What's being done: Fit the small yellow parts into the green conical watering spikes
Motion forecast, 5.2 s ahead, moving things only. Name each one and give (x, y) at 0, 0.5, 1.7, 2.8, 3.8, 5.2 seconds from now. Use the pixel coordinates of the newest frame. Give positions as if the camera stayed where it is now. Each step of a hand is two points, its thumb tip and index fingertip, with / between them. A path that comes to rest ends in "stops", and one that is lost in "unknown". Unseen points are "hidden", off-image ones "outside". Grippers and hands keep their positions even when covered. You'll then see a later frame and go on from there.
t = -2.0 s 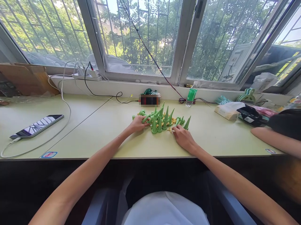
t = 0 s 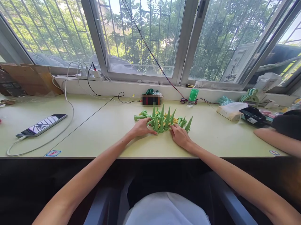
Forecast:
small yellow valve part: (170, 127) (168, 127) (166, 130) (163, 132) stops
left hand: (157, 134)/(153, 125) (158, 133)/(153, 125) (146, 113)/(148, 116) (162, 133)/(157, 134) (159, 132)/(155, 133) (160, 132)/(157, 135)
right hand: (171, 129)/(169, 128) (169, 129)/(167, 128) (167, 130)/(165, 131) (165, 132)/(163, 133) (165, 132)/(162, 131) (164, 134)/(162, 134)

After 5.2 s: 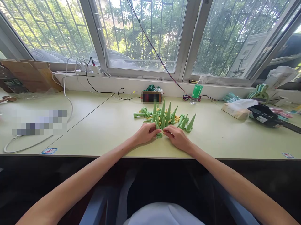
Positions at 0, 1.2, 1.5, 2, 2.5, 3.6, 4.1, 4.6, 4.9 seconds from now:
green conical watering spike: (158, 128) (159, 129) (160, 129) (160, 129) (160, 129) (167, 122) (167, 128) (165, 123) (165, 124)
small yellow valve part: (163, 131) (164, 132) (163, 132) (164, 132) (164, 131) (170, 126) stops
left hand: (161, 130)/(157, 134) (161, 132)/(159, 133) (162, 134)/(161, 135) (162, 135)/(158, 135) (162, 135)/(157, 137) (168, 127)/(164, 128) (168, 130)/(168, 129) (168, 127)/(166, 128) (168, 128)/(166, 128)
right hand: (164, 132)/(163, 133) (164, 133)/(163, 133) (164, 131)/(168, 137) (166, 130)/(166, 134) (165, 131)/(164, 131) (172, 124)/(169, 127) (171, 123)/(173, 131) (170, 128)/(172, 131) (170, 129)/(172, 131)

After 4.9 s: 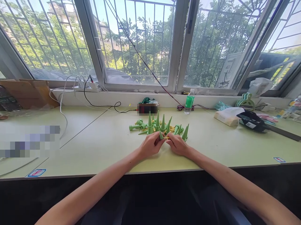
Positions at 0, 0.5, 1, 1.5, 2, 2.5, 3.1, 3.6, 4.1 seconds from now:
green conical watering spike: (161, 136) (165, 142) (163, 134) (160, 133) (158, 138) stops
left hand: (165, 140)/(163, 140) (166, 145)/(164, 146) (165, 139)/(160, 142) (165, 138)/(158, 141) (162, 142)/(160, 145) (160, 145)/(160, 146) (161, 145)/(160, 146) (161, 145)/(160, 145) (161, 144)/(162, 144)
right hand: (166, 140)/(169, 143) (167, 137)/(171, 146) (167, 135)/(166, 133) (167, 136)/(163, 135) (165, 141)/(160, 138) (165, 141)/(161, 140) (165, 141)/(161, 140) (165, 141)/(161, 140) (165, 141)/(165, 143)

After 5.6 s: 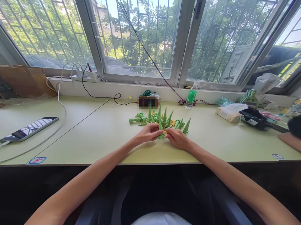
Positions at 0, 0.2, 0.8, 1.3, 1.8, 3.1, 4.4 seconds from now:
green conical watering spike: (161, 129) (162, 130) (163, 132) (162, 131) (162, 131) (159, 130) (162, 136)
left hand: (165, 132)/(161, 135) (166, 135)/(163, 137) (165, 139)/(163, 139) (164, 137)/(164, 137) (164, 137)/(163, 137) (163, 136)/(162, 136) (161, 137)/(163, 137)
right hand: (165, 135)/(166, 136) (166, 135)/(169, 139) (166, 133)/(171, 140) (166, 132)/(171, 139) (166, 132)/(170, 138) (165, 135)/(161, 134) (165, 134)/(168, 139)

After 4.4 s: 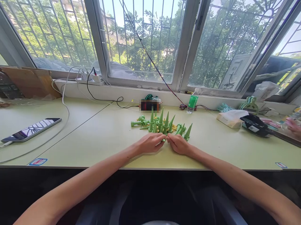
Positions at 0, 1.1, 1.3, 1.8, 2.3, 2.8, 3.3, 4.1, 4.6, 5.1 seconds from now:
green conical watering spike: (163, 140) (150, 135) (148, 133) (149, 136) (150, 138) (150, 138) (147, 131) (150, 135) (151, 131) (152, 133)
small yellow valve part: (166, 139) (154, 136) (154, 136) (153, 136) (153, 136) (154, 136) (154, 136) (153, 136) hidden hidden
left hand: (163, 141)/(165, 141) (151, 136)/(154, 133) (150, 135)/(153, 131) (151, 137)/(153, 133) (150, 138)/(154, 134) (150, 136)/(154, 133) (150, 136)/(150, 137) (152, 138)/(153, 134) (152, 135)/(152, 128) (150, 129)/(146, 136)
right hand: (167, 138)/(170, 143) (154, 129)/(157, 140) (152, 133)/(157, 139) (152, 134)/(156, 142) (153, 130)/(159, 142) (154, 129)/(160, 141) (153, 132)/(154, 136) (154, 131)/(156, 140) (156, 128)/(157, 138) (156, 130)/(157, 138)

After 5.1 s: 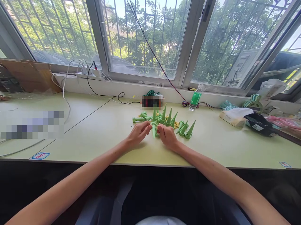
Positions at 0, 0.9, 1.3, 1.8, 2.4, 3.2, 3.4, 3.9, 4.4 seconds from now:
green conical watering spike: (154, 130) (154, 135) (151, 133) stops
left hand: (152, 126)/(148, 133) (154, 130)/(153, 129) (153, 127)/(152, 126) (153, 129)/(151, 128) (154, 129)/(152, 130) (153, 128)/(148, 131) stops

